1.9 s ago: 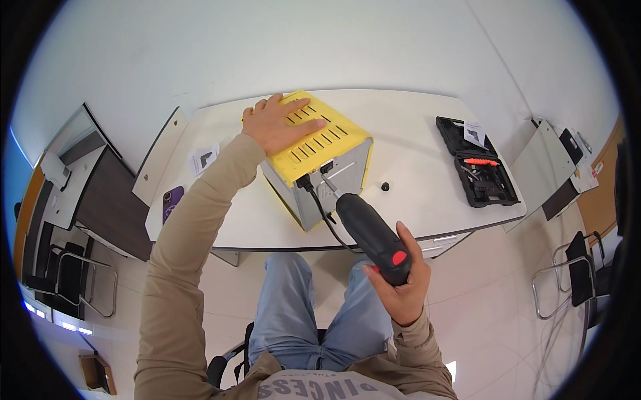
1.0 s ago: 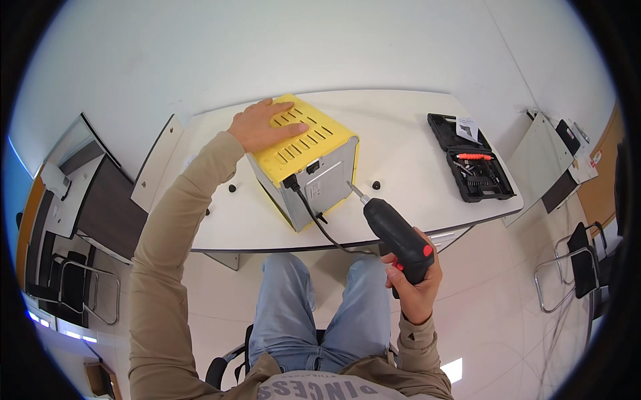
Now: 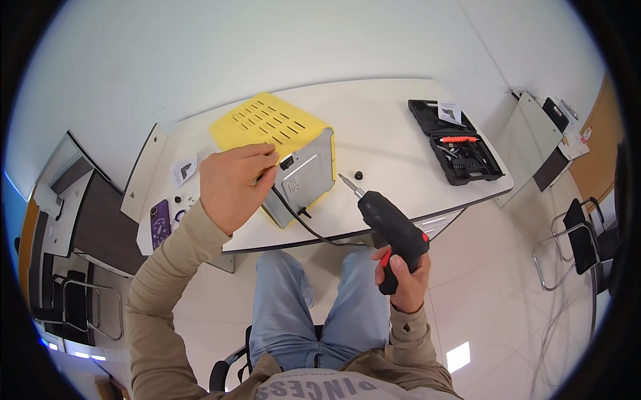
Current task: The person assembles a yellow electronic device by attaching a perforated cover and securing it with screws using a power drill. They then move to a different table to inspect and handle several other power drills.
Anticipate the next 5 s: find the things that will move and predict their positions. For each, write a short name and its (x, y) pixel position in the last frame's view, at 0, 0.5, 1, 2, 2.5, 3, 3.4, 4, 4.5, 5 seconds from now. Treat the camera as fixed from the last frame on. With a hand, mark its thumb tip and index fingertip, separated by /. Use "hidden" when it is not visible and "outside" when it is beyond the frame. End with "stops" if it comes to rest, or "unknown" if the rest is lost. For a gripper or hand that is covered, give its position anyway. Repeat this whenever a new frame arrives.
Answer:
black and red cordless drill: (394, 230) (394, 232) (393, 231) (413, 234) (431, 247) (440, 250) (446, 241) (477, 243) (522, 222) (563, 229)
metal screwdriver bit: (347, 182) (348, 183) (347, 183) (380, 176) (404, 182) (448, 186) (459, 187) (471, 203) (515, 179) (558, 165)
right hand: (391, 258)/(395, 227) (397, 257)/(393, 230) (388, 268)/(388, 233) (447, 255)/(400, 230) (455, 277)/(416, 245) (423, 269)/(474, 258) (431, 260)/(478, 247) (487, 260)/(468, 245) (534, 238)/(509, 213) (574, 243)/(550, 221)

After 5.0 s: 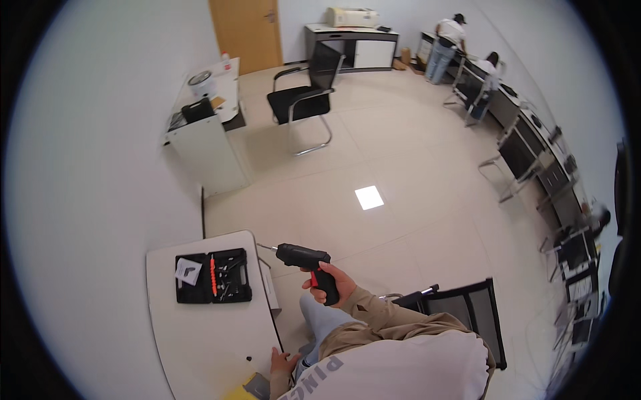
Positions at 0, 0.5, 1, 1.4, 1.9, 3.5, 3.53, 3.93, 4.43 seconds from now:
black and red cordless drill: (309, 263) (336, 210) (408, 143) (439, 139) (462, 123) hidden hidden hidden (457, 57)
metal screwdriver bit: (264, 246) (299, 190) (389, 118) (430, 122) (450, 111) hidden hidden hidden (451, 53)
left hand: (299, 355)/(291, 355) (284, 332)/(278, 332) (330, 203)/(321, 203) (391, 154)/(385, 157) (437, 124)/(434, 129) (479, 62)/(477, 64) (479, 61)/(477, 63) (475, 40)/(474, 39) (446, 39)/(449, 41)
right hand: (322, 261)/(301, 269) (352, 207)/(330, 216) (421, 147)/(401, 145) (446, 145)/(433, 141) (463, 122)/(457, 126) (454, 61)/(451, 62) (453, 60)/(450, 61) (452, 58)/(449, 60) (457, 56)/(455, 58)

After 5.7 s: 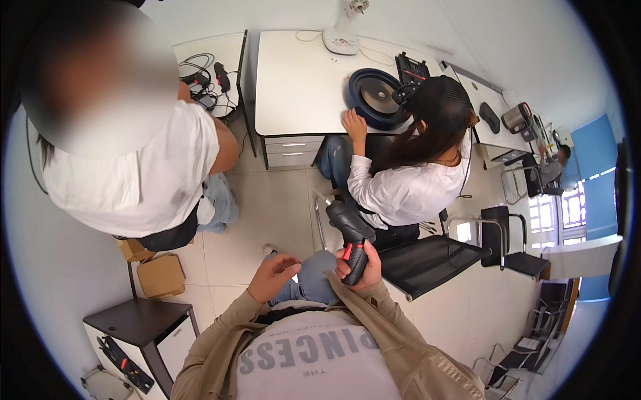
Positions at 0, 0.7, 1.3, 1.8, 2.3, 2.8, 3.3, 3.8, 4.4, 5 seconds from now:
black and red cordless drill: (352, 229) (307, 160) (298, 144) (296, 147) (294, 157) (297, 142) (219, 115) (166, 118) (169, 109) (170, 106)
metal screwdriver bit: (322, 196) (286, 159) (258, 131) (255, 140) (253, 152) (219, 132) (176, 136) hidden hidden hidden
left hand: (295, 269)/(298, 263) (280, 216)/(281, 212) (290, 173)/(284, 168) (276, 155)/(262, 149) (256, 155)/(253, 147) (216, 132)/(221, 128) (171, 130)/(182, 126) (154, 119)/(157, 114) (154, 107)/(165, 107) (156, 109)/(164, 112)
right hand: (364, 244)/(342, 244) (327, 163)/(310, 175) (319, 139)/(303, 155) (316, 141)/(302, 157) (314, 151)/(300, 169) (316, 138)/(296, 151) (236, 110)/(215, 121) (182, 104)/(168, 128) (182, 93)/(173, 121) (180, 115)/(178, 103)

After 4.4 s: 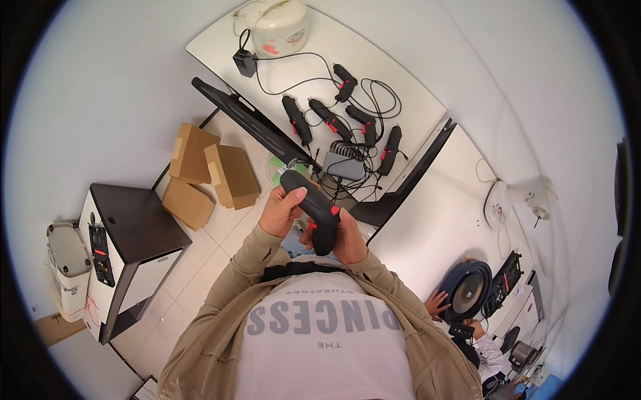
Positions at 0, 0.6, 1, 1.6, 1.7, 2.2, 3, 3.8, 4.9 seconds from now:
black and red cordless drill: (316, 205) (319, 188) (312, 191) (317, 194) (318, 193) (320, 195) (283, 197) (233, 209) (249, 210)
left hand: (300, 187)/(312, 185) (301, 175)/(308, 185) (314, 194)/(315, 186) (326, 200)/(295, 164) (326, 200)/(294, 163) (321, 200)/(302, 164) (291, 212)/(297, 209) (238, 217)/(241, 199) (253, 210)/(254, 202)
right hand: (344, 206)/(310, 221) (322, 220)/(330, 190) (326, 219)/(338, 184) (316, 222)/(332, 202) (318, 221)/(333, 200) (318, 222)/(333, 198) (285, 225)/(289, 211) (299, 149)/(311, 134) (291, 144)/(301, 129)

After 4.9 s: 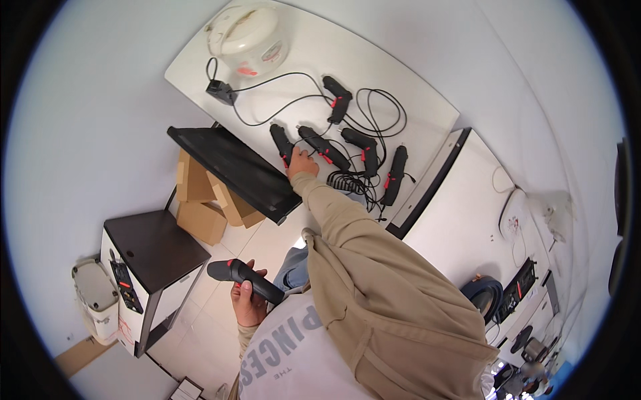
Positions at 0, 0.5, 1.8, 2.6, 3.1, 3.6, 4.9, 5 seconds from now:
black and red cordless drill: (243, 276) (247, 273) (248, 263) (250, 262) (238, 282) (247, 273) (247, 265) (247, 264)
black and red cordless drill: (283, 146) (290, 151) (307, 185) (296, 174) (280, 145) stops
left hand: (246, 281)/(249, 262) (249, 279)/(256, 261) (249, 271)/(259, 253) (250, 270)/(260, 252) (237, 288)/(245, 271) (247, 278)/(256, 261) (248, 271)/(257, 256) (248, 270)/(257, 255)
right hand: (288, 170)/(297, 152) (300, 166)/(298, 159) (352, 186)/(302, 180) (313, 184)/(305, 180) (286, 165)/(293, 143) (323, 165)/(334, 150) (346, 160)/(360, 151) (359, 162)/(375, 152)

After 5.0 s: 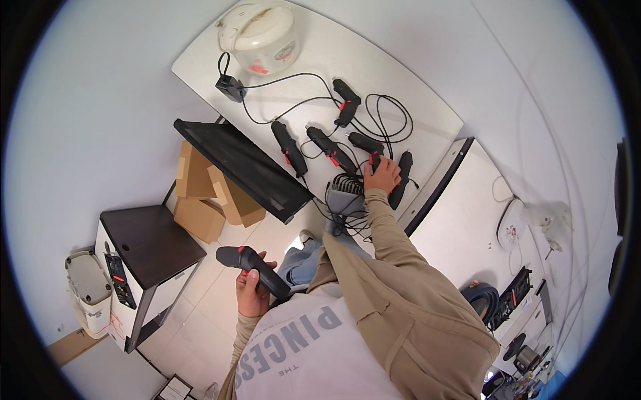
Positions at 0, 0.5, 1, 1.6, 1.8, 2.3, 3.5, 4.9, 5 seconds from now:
right hand: (363, 166)/(379, 157) (366, 165)/(385, 159) (367, 164)/(385, 159) (374, 167)/(390, 161) (391, 186)/(411, 181) (383, 190)/(403, 188) (388, 186)/(403, 185) (334, 167)/(345, 152) (334, 167)/(345, 152)

